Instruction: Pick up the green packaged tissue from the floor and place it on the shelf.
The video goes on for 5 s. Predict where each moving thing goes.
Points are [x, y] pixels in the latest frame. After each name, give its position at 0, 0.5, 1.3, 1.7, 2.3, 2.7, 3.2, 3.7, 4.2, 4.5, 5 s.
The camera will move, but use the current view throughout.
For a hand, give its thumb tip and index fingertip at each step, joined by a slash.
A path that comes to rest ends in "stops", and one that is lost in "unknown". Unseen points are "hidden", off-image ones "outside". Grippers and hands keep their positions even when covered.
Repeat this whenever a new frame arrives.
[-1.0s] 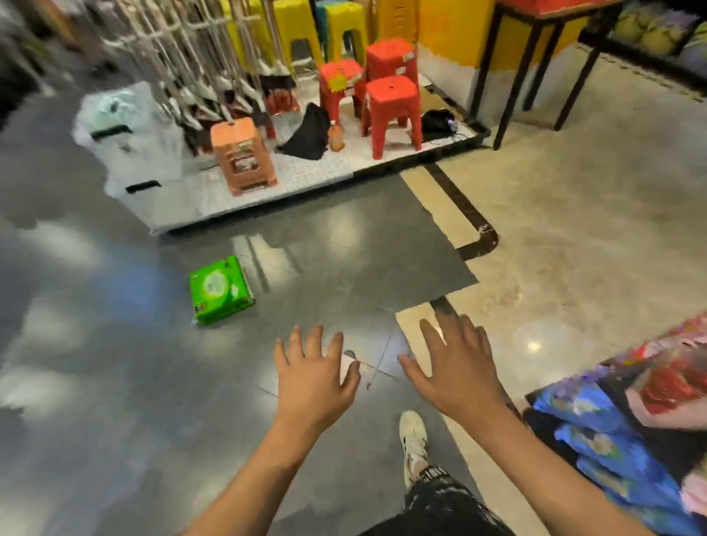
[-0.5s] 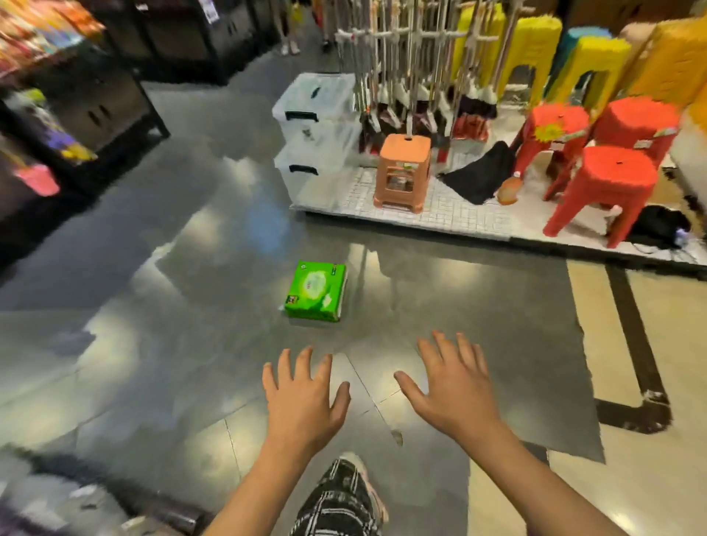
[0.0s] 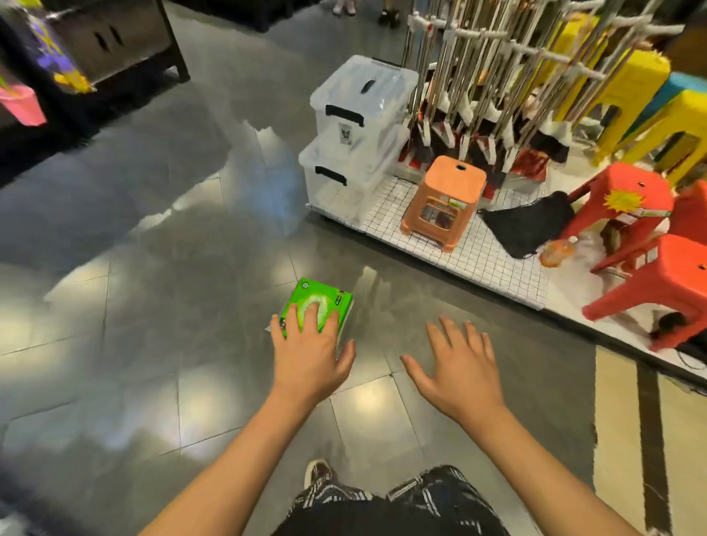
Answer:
green tissue pack: [317, 308] [317, 308] [312, 318] [308, 310] [327, 263] [343, 318] outside outside hidden hidden hidden
left hand: [348, 343]/[328, 322] [352, 261]/[327, 261] [308, 322]/[289, 337] [295, 312]/[287, 326] [318, 262]/[301, 282] [358, 337]/[317, 380] outside unknown
right hand: [406, 355]/[429, 326] [390, 237]/[392, 220] [325, 292]/[330, 278] [320, 280]/[326, 277] [357, 215]/[366, 212] [373, 253]/[376, 246] outside/[266, 497] unknown

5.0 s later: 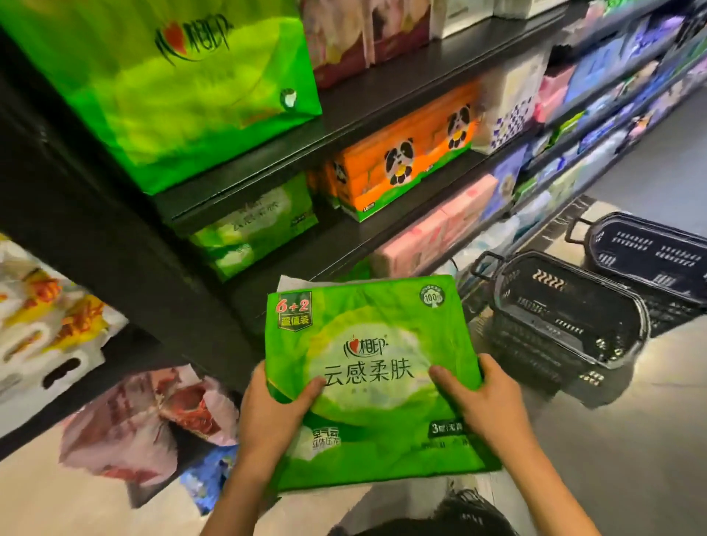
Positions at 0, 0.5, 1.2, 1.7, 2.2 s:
green tissue pack: [372, 379] [341, 291] [280, 237] [271, 227] [270, 229]
left hand: [324, 378]/[283, 359] [318, 327]/[260, 317] [263, 267]/[215, 271] [233, 242]/[198, 253] [237, 247]/[197, 253]
right hand: [435, 368]/[456, 370] [384, 267]/[389, 252] [324, 223]/[330, 202] [313, 211]/[322, 196] [311, 193]/[319, 185]

